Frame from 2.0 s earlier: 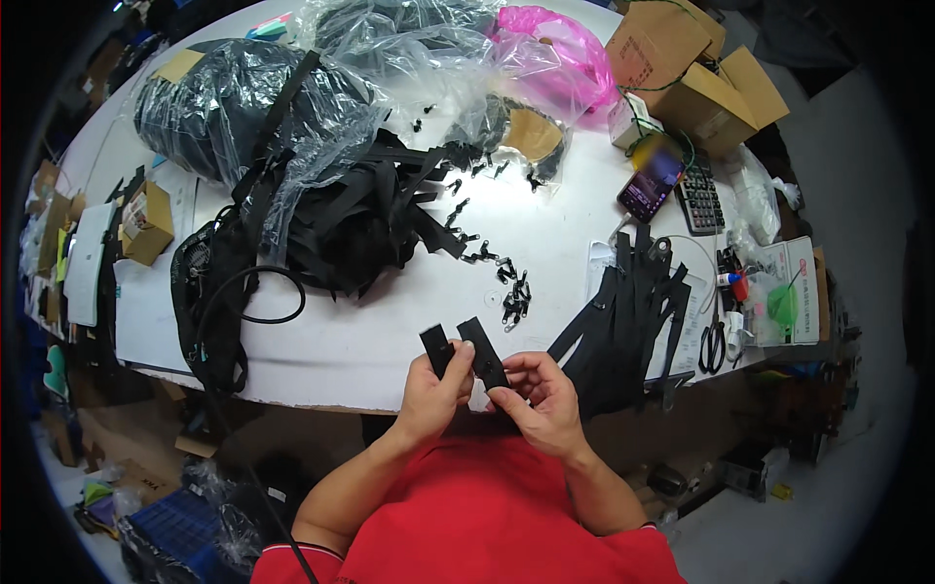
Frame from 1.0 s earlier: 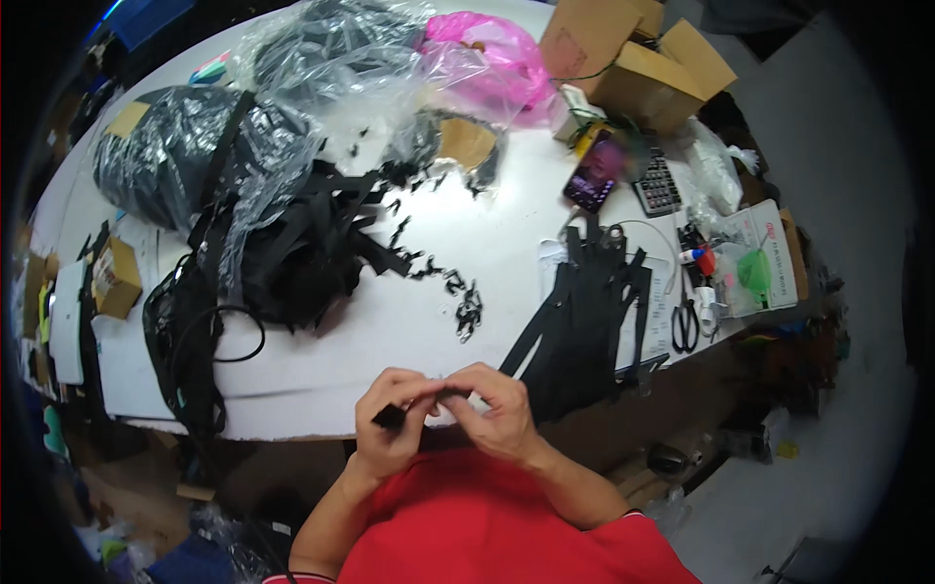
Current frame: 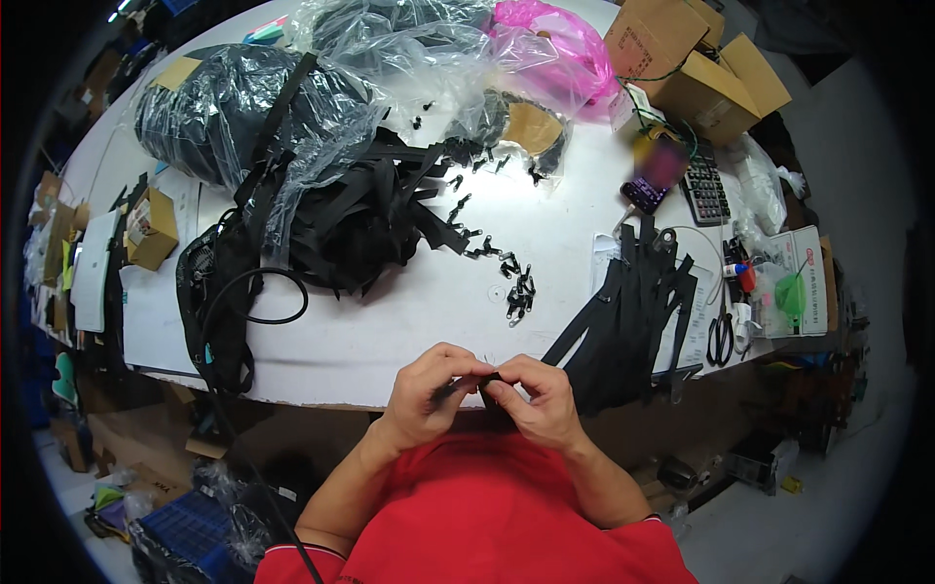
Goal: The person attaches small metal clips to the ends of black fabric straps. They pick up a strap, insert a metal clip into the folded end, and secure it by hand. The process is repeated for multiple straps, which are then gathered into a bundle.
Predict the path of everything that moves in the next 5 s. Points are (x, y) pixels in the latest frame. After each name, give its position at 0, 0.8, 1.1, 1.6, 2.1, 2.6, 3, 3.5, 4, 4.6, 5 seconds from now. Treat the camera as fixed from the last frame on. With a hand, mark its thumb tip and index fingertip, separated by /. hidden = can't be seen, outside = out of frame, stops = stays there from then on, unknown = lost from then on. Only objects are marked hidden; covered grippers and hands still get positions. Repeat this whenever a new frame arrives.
black fabric strap: (446, 390) (438, 384) (439, 386) (441, 393) (446, 381) (448, 395) (452, 395) (463, 398) (444, 398) (451, 399) (442, 406)

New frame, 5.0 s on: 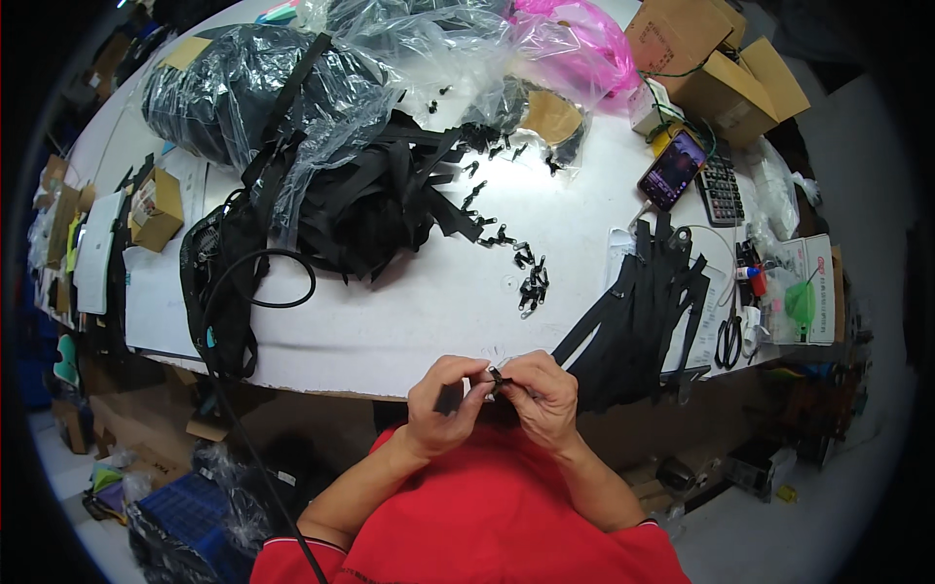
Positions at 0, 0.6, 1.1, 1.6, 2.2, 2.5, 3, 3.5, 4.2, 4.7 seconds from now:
black fabric strap: hidden hidden (498, 390) (490, 367) (475, 387) (482, 380) (482, 379) (489, 386) (495, 393) (503, 391)
black fabric strap: (450, 397) (457, 361) (484, 366) (458, 366) (456, 395) (453, 386) (444, 386) (448, 386) (449, 377) (458, 373)
small metal clip: hidden hidden hidden hidden hidden hidden (537, 257) (540, 332) (532, 347) (525, 359)
left hand: (486, 384)/(487, 371) (492, 373)/(493, 372) (499, 377)/(525, 384) (485, 370)/(488, 371) (492, 384)/(497, 373) (473, 374)/(478, 366) (480, 379)/(480, 372) (484, 380)/(488, 372) (490, 385)/(489, 376) (497, 382)/(496, 371)
right hand: (499, 382)/(502, 373) (486, 411)/(501, 411) (545, 365)/(545, 345) (507, 374)/(511, 347) (509, 383)/(511, 363) (509, 329)/(508, 324) (543, 259)/(538, 251) (547, 328)/(534, 324) (631, 326)/(614, 311) (532, 373)/(534, 360)

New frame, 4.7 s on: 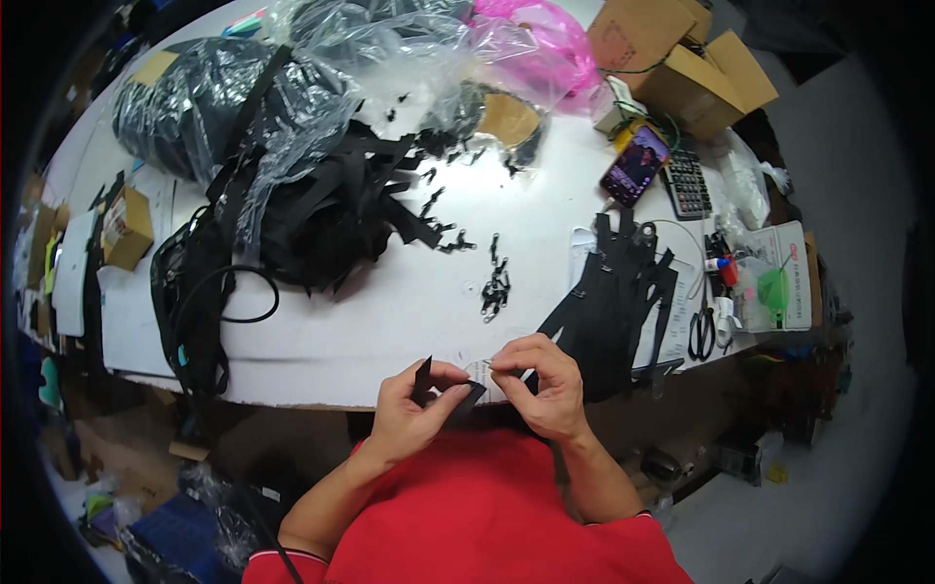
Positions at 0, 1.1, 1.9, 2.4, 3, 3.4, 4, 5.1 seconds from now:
black fabric strap: (422, 381) (429, 406) (414, 390) (421, 389) (419, 396) (415, 396) (434, 415) (423, 387)
small metal clip: (488, 364) (476, 392) (467, 389) (465, 386) (462, 383) (462, 384) hidden hidden
left hand: (462, 388)/(460, 378) (465, 396)/(462, 381) (452, 390)/(462, 378) (452, 386)/(465, 374) (451, 388)/(461, 372) (451, 390)/(460, 376) (441, 389)/(454, 380) (458, 387)/(455, 390)
right hand: (496, 377)/(497, 364) (486, 395)/(491, 382) (472, 397)/(470, 392) (468, 392)/(468, 386) (462, 392)/(465, 393) (462, 394)/(467, 395) (455, 398)/(459, 401) (465, 397)/(469, 390)

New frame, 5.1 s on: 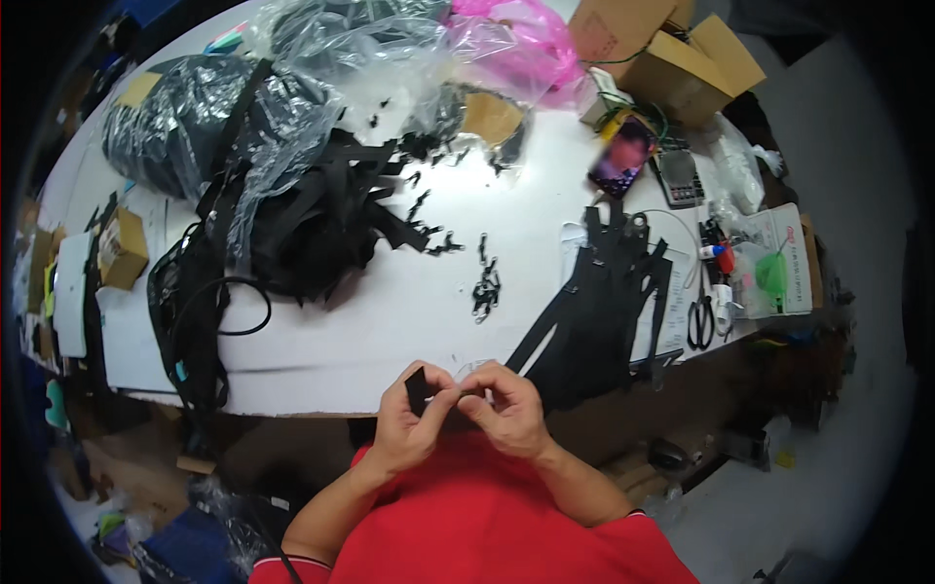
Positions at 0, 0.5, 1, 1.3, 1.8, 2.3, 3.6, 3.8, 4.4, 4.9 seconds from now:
black fabric strap: (416, 391) (408, 368) (445, 373) (449, 387) (447, 389) (444, 393) (463, 397) (464, 397) (459, 397) (456, 396)
small metal clip: hidden hidden hidden hidden hidden (466, 258) (469, 383) (470, 385) (486, 391) (463, 386)
left hand: (451, 390)/(449, 393) (442, 370)/(449, 376) (449, 377)/(447, 385) (458, 389)/(455, 379) (445, 386)/(441, 383) (441, 392)/(441, 386) (458, 394)/(456, 378) (458, 392)/(457, 377) (449, 387)/(458, 375) (448, 389)/(459, 374)
right hand: (459, 400)/(463, 393) (444, 419)/(457, 418) (534, 350)/(535, 316) (474, 381)/(468, 356) (476, 279)/(474, 268) (475, 242)/(472, 244) (475, 392)/(478, 373) (473, 394)/(479, 377) (485, 396)/(488, 386) (469, 396)/(466, 391)

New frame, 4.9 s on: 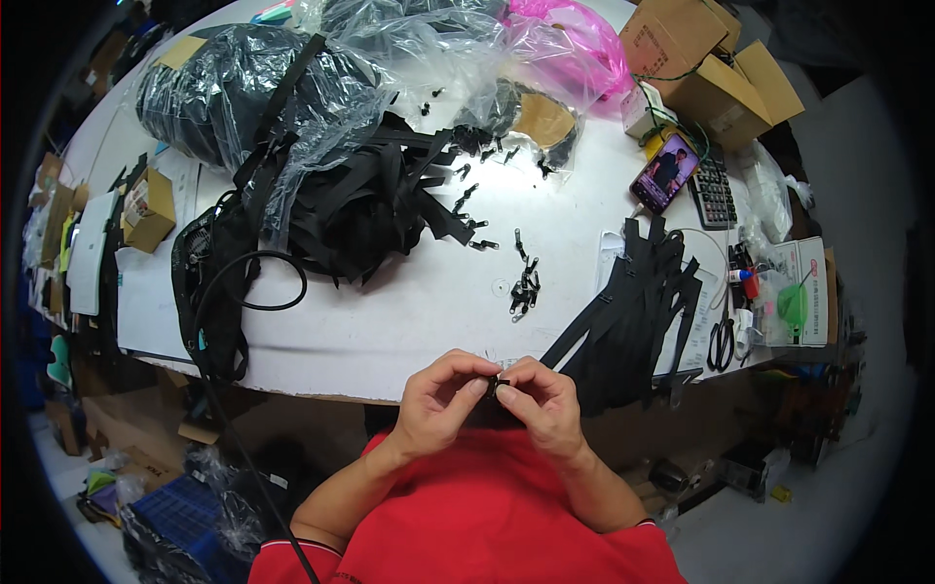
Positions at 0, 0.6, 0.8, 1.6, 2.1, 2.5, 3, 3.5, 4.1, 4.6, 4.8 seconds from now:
black fabric strap: (489, 391) (490, 387) (488, 387) (483, 380) (478, 392) (585, 329) hidden hidden hidden hidden hidden
bundle of black straps with clips: (633, 318) (633, 318) (633, 318) (633, 318) (633, 318) (633, 318) (625, 330) (639, 356) (628, 455) (653, 402) hidden
left hand: (482, 384)/(495, 370) (475, 379)/(488, 365) (473, 381)/(486, 368) (472, 381)/(475, 373) (470, 376)/(471, 373) outside/(569, 524) outside outside (440, 355)/(439, 348) (453, 357)/(453, 350) (456, 362)/(455, 356)
right hand: (501, 393)/(499, 387) (491, 391)/(493, 383) (491, 388)/(492, 381) (488, 384)/(495, 373) (475, 416)/(484, 404) (620, 294)/(627, 286) (588, 296)/(667, 286) (631, 346)/(638, 316) (643, 436)/(646, 434) (667, 412)/(670, 411) (647, 413)/(647, 414)

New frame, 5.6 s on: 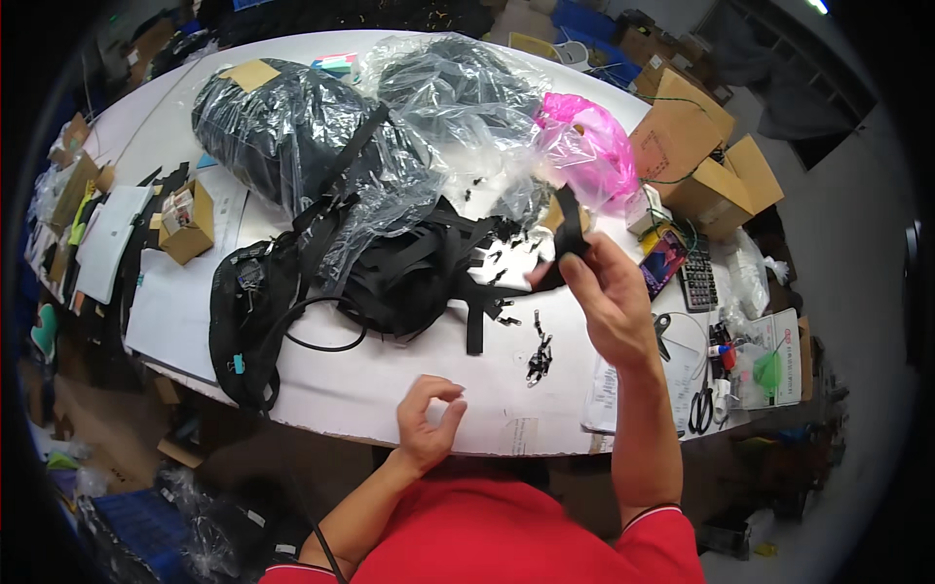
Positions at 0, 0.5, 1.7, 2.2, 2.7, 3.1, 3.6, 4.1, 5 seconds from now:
black fabric strap: (568, 234) (506, 390) (434, 379) (419, 405) (446, 397) (451, 385) (442, 419) (403, 419) (472, 390)
black fabric strap: hidden hidden (468, 376) (425, 409) (452, 399) (461, 384) (451, 413) (410, 410) (481, 388)
black fabric strap: hidden hidden hidden (495, 294) (484, 338) (477, 399) (466, 404) (427, 404) (497, 377)
small bunch of black straps: hidden hidden hidden hidden hidden hidden hidden (510, 295) (493, 410)
left hand: (462, 398)/(457, 386) (520, 423)/(521, 381) (450, 381)/(472, 375) (416, 388)/(454, 401) (445, 386)/(483, 388) (477, 388)/(494, 388) (462, 428)/(483, 443) (429, 423)/(455, 440) (502, 379)/(516, 376)
right hand: (561, 258)/(549, 254) (510, 384)/(513, 393) (468, 413)/(479, 394) (491, 455)/(500, 446) (503, 369)/(505, 365) (493, 496)/(500, 474) (471, 406)/(472, 399) (502, 297)/(508, 294) (519, 491)/(517, 480)

